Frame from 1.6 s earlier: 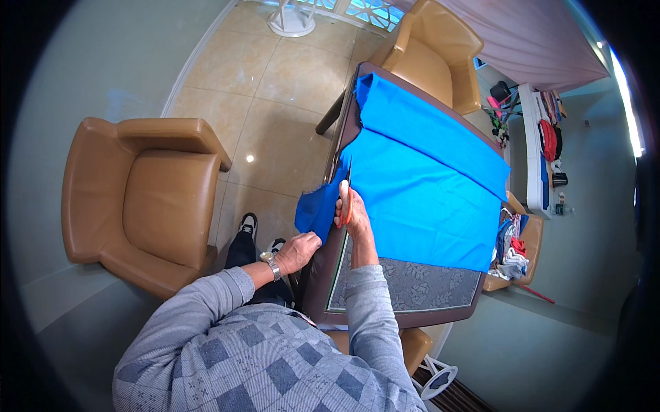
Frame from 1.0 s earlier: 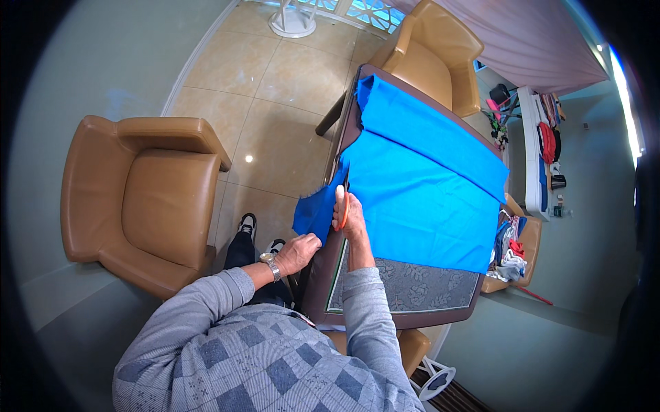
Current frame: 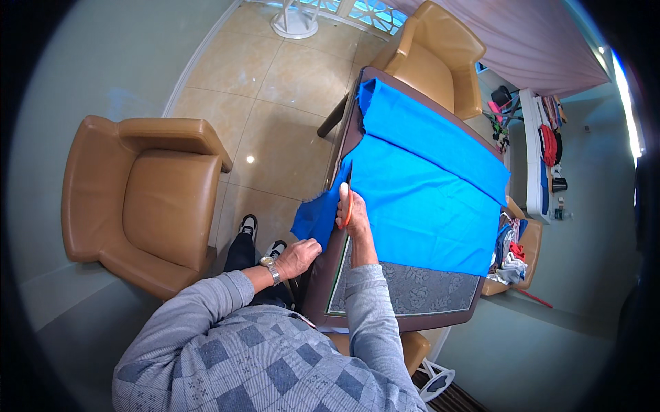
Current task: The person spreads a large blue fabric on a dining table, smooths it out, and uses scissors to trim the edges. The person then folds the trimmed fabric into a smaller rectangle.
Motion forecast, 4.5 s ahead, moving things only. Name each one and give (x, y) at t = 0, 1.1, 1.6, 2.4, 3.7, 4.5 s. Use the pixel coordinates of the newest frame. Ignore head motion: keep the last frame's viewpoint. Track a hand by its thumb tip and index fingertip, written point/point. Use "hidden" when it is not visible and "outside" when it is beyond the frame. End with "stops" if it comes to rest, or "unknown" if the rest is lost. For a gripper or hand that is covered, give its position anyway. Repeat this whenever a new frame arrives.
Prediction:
orange-handled scissors: (349, 194) (352, 186) (354, 182) (355, 178) (312, 263) (353, 259)
small blue fabric scrap: (317, 215) (318, 214) (317, 214) (317, 213) (274, 227) (276, 135)
left hand: (315, 253)/(317, 252) (315, 254)/(316, 253) (314, 253)/(316, 253) (314, 254)/(316, 253) (259, 212)/(257, 209) (259, 133)/(258, 131)
right hand: (341, 181)/(341, 196) (346, 172)/(343, 189) (346, 168)/(344, 185) (347, 165)/(345, 181) (304, 251)/(315, 252) (347, 244)/(355, 257)

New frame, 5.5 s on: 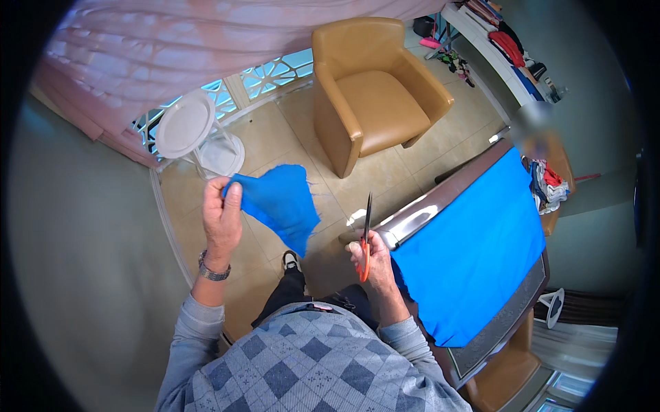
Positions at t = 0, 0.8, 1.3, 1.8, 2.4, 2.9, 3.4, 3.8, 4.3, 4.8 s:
orange-handled scissors: (366, 242) (389, 122) (444, 136) (503, 159) (527, 126) (515, 104) (513, 97) (513, 84) (521, 80) (538, 104)
small blue fabric scrap: (278, 204) (364, 89) (435, 111) (491, 148) (504, 124) (507, 98) (510, 93) (511, 78) (519, 69) (537, 72)
left hand: (237, 185)/(235, 183) (329, 63)/(332, 64) (428, 104)/(431, 108) (470, 158)/(469, 161) (482, 136)/(476, 141) (491, 99)/(493, 102) (493, 95)/(495, 99) (504, 81)/(503, 85) (507, 72)/(507, 75) (525, 66)/(524, 66)
right hand: (351, 244)/(358, 233) (368, 139)/(358, 138) (415, 144)/(419, 149) (474, 163)/(477, 167) (506, 138)/(511, 143) (498, 113)/(497, 118) (496, 100)/(495, 103) (499, 91)/(501, 94) (511, 86)/(509, 91) (527, 107)/(527, 113)

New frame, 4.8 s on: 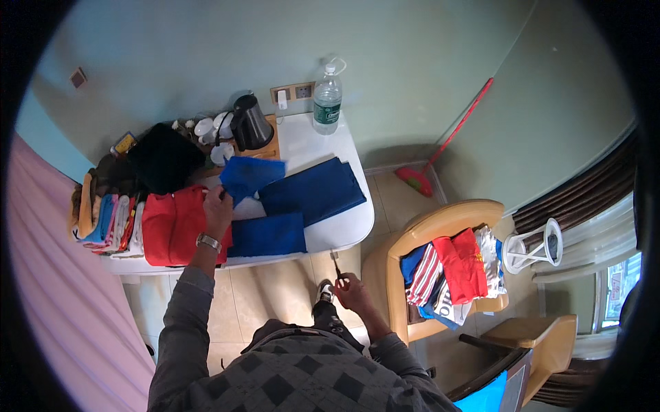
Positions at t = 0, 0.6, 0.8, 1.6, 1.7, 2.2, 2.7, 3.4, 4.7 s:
orange-handled scissors: (339, 274) (318, 192) (298, 160) (283, 135) (283, 135) (283, 135) (283, 135) (283, 135) hidden
small blue fabric scrap: (249, 176) (223, 171) (223, 171) (223, 171) (223, 171) (223, 171) (223, 171) (223, 171) hidden
left hand: (225, 195)/(224, 194) (278, 227)/(275, 210) (280, 241)/(278, 227) (286, 248)/(290, 237) (297, 251)/(301, 243) (284, 117)/(286, 120) (281, 103)/(273, 111) (287, 104)/(285, 116) (312, 120)/(303, 104)
right hand: (331, 285)/(340, 278) (322, 209)/(327, 190) (305, 176)/(309, 163) (306, 202)/(308, 195) (318, 241)/(320, 235) (343, 339)/(346, 338) (358, 320)/(360, 319) (363, 314)/(363, 313) (346, 331)/(349, 331)

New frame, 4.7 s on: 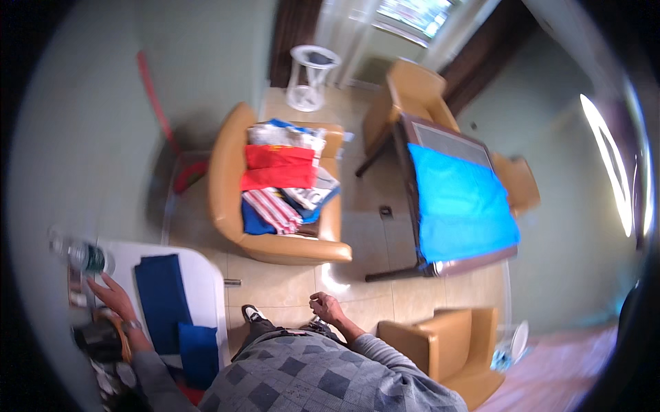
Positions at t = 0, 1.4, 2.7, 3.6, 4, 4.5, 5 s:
large bright blue fabric: (460, 208) (460, 208) (470, 215) (477, 215) (474, 212) (474, 215) (475, 219)
left hand: (102, 274)/(88, 276) (409, 243)/(395, 238) (458, 253)/(453, 253) (453, 254)/(450, 253) (444, 269)/(445, 256) (441, 274)/(443, 266) (428, 283)/(430, 279)
right hand: (310, 301)/(312, 297) (449, 288)/(445, 288) (506, 254)/(510, 252) (512, 249)/(513, 250) (507, 254)/(507, 248) (512, 258)/(512, 256) (516, 261)/(516, 259)

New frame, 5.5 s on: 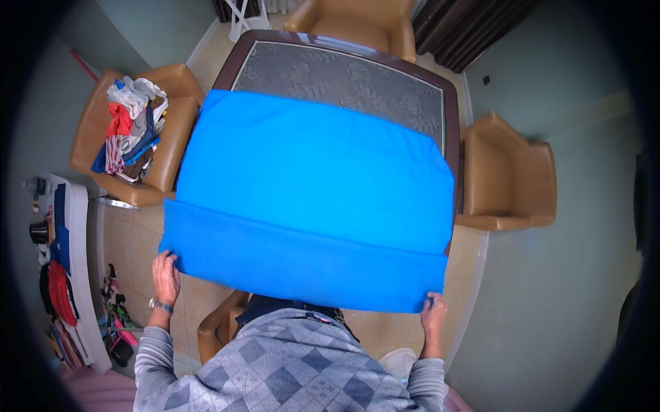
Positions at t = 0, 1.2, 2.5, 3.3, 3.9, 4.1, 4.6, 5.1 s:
large bright blue fabric: (315, 201) (326, 188) (325, 208) (317, 229) (312, 230) (311, 229) (301, 226) (310, 223)
left hand: (171, 266)/(174, 258) (238, 130)/(240, 112) (198, 144)/(201, 134) (192, 194)/(195, 185) (192, 202)/(196, 194) (193, 202)/(197, 193) (191, 212)/(189, 197) (208, 176)/(206, 159)
right hand: (427, 300)/(429, 296) (429, 167)/(441, 158) (451, 210)/(452, 205) (432, 248)/(434, 243) (432, 251)/(433, 246) (433, 251)/(434, 245) (437, 250)/(435, 246) (423, 232)/(428, 222)

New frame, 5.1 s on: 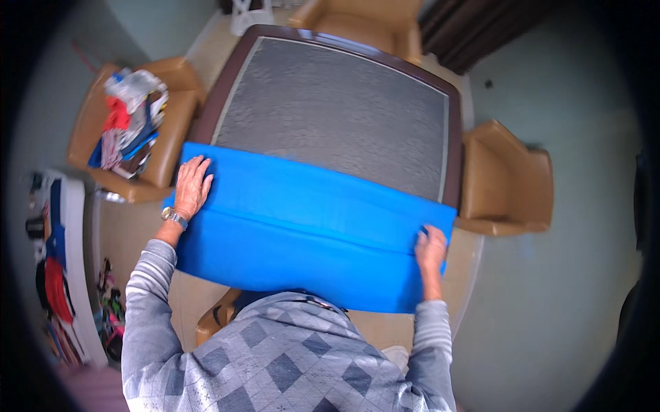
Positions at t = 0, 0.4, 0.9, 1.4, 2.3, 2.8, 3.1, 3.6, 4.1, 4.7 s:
large bright blue fabric: (311, 227) (322, 233) (317, 230) (320, 232) (311, 266) (308, 268) (316, 270) (317, 266) (316, 261) (313, 261)
left hand: (208, 177)/(206, 160) (314, 200)/(320, 175) (231, 159)/(234, 137) (224, 156)/(221, 151) (198, 269)/(199, 267) (198, 279)/(199, 277) (244, 262)/(245, 252) (228, 244)/(223, 223) (175, 243)/(176, 249) (171, 236)/(170, 239)
right hand: (421, 236)/(426, 226) (312, 200)/(325, 178) (420, 208)/(430, 194) (431, 209)/(435, 205) (401, 304)/(405, 302) (403, 311)/(406, 306) (350, 277)/(362, 263) (385, 258)/(402, 248) (416, 293)/(418, 298) (414, 294)/(419, 294)

